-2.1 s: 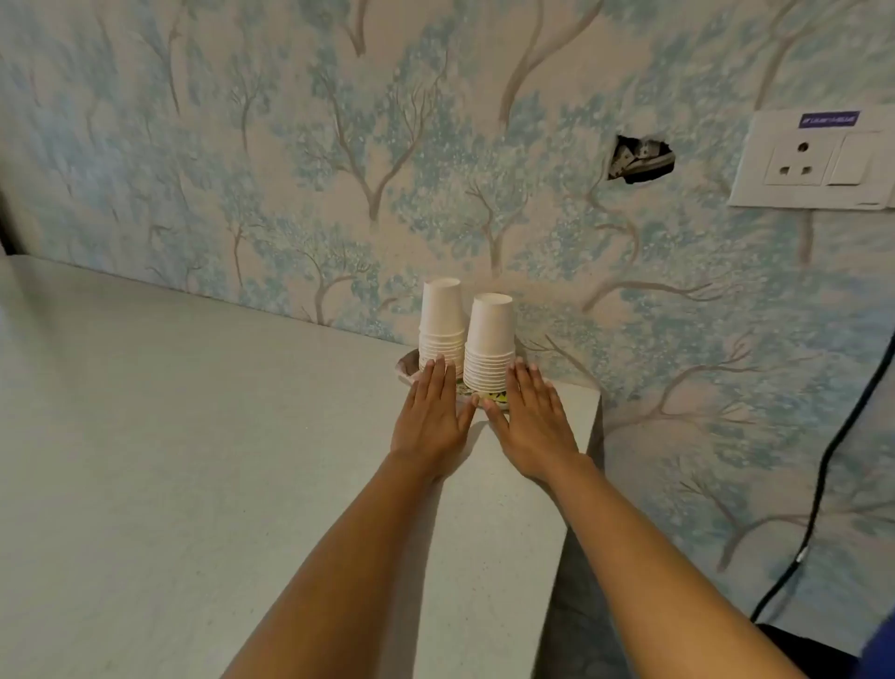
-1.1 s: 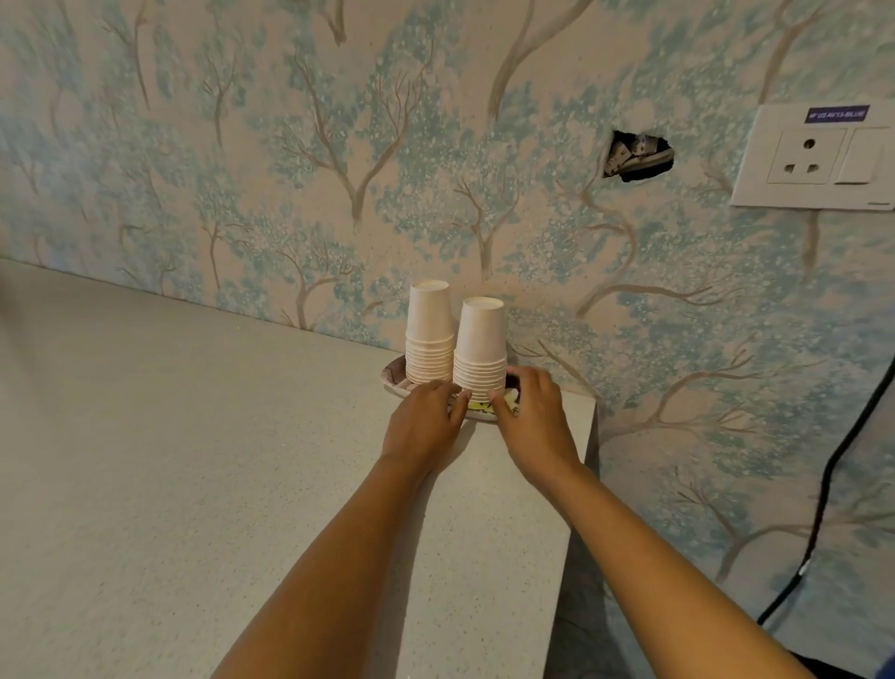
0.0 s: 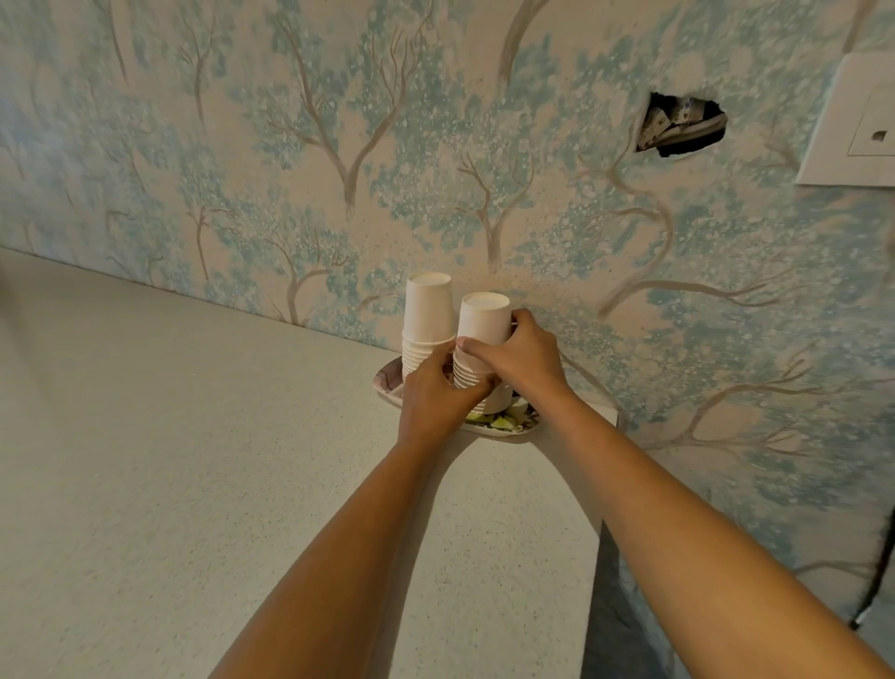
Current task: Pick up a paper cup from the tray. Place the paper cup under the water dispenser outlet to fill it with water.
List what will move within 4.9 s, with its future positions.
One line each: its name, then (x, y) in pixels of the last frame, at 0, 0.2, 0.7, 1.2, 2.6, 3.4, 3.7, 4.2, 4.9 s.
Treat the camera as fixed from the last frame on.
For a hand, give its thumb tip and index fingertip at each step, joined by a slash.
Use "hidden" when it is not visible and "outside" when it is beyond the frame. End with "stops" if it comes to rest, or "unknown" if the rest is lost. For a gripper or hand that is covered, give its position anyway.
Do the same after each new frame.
white paper cup: (484, 325) (485, 324) (487, 324) (475, 325) (572, 257) (719, 441) hidden hidden hidden
left hand: (497, 373)/(476, 343) (497, 375)/(475, 345) (496, 372)/(477, 348) (493, 374)/(475, 346) (509, 341)/(480, 315) (798, 429)/(651, 339) unknown
right hand: (457, 338)/(499, 319) (460, 337)/(501, 319) (462, 337)/(503, 306) (465, 361)/(454, 304) (596, 217)/(587, 251) (805, 395)/(720, 334) unknown

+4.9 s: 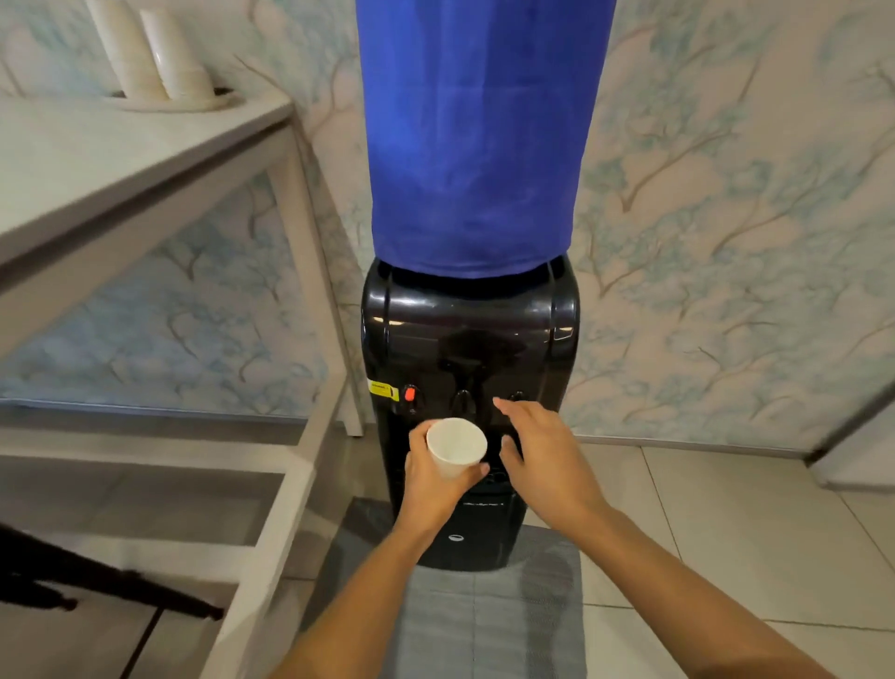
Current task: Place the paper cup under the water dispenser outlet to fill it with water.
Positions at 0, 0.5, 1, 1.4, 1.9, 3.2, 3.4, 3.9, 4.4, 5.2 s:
left hand: (490, 468)/(443, 421) (485, 468)/(456, 432) (483, 451)/(455, 425) (488, 447)/(457, 423) (490, 447)/(459, 419) (492, 448)/(461, 420) (491, 447)/(461, 418) (490, 449)/(464, 424) stops
right hand: (503, 437)/(495, 394) (480, 463)/(472, 411) (485, 465)/(473, 405) (489, 459)/(473, 404) (492, 452)/(469, 400) stops

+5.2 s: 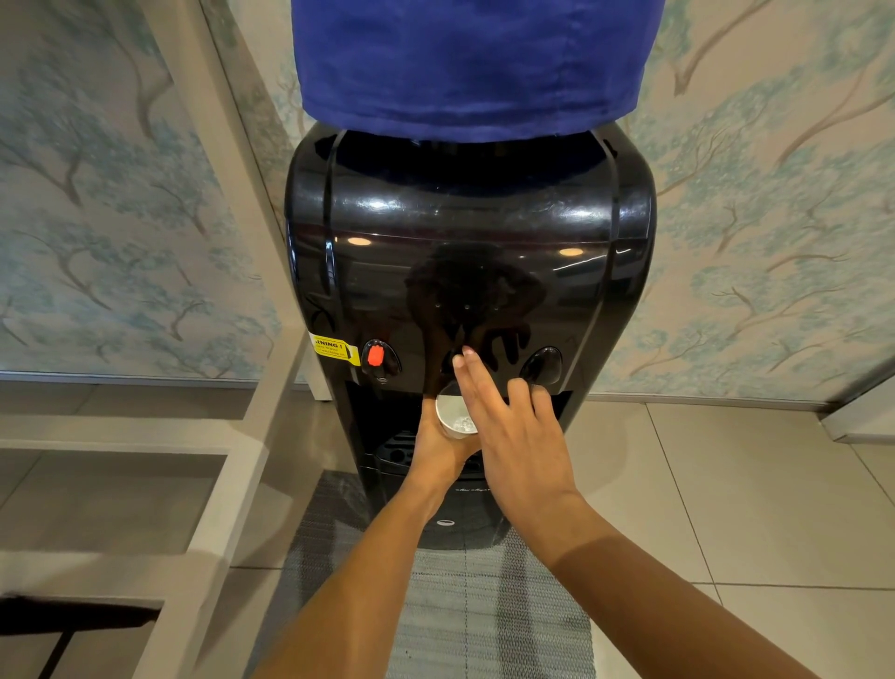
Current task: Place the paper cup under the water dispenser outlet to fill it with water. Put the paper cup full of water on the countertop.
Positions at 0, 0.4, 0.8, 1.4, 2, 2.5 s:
white paper cup: (456, 414) (454, 414) (464, 415) (423, 463) (157, 409) hidden
left hand: (500, 430)/(463, 395) (499, 428)/(460, 394) (496, 443)/(464, 402) (455, 499)/(423, 434) (224, 451)/(133, 361) unknown
right hand: (498, 435)/(464, 357) (496, 435)/(465, 359) (496, 450)/(493, 379) (439, 517)/(459, 455) (150, 493)/(181, 373) unknown

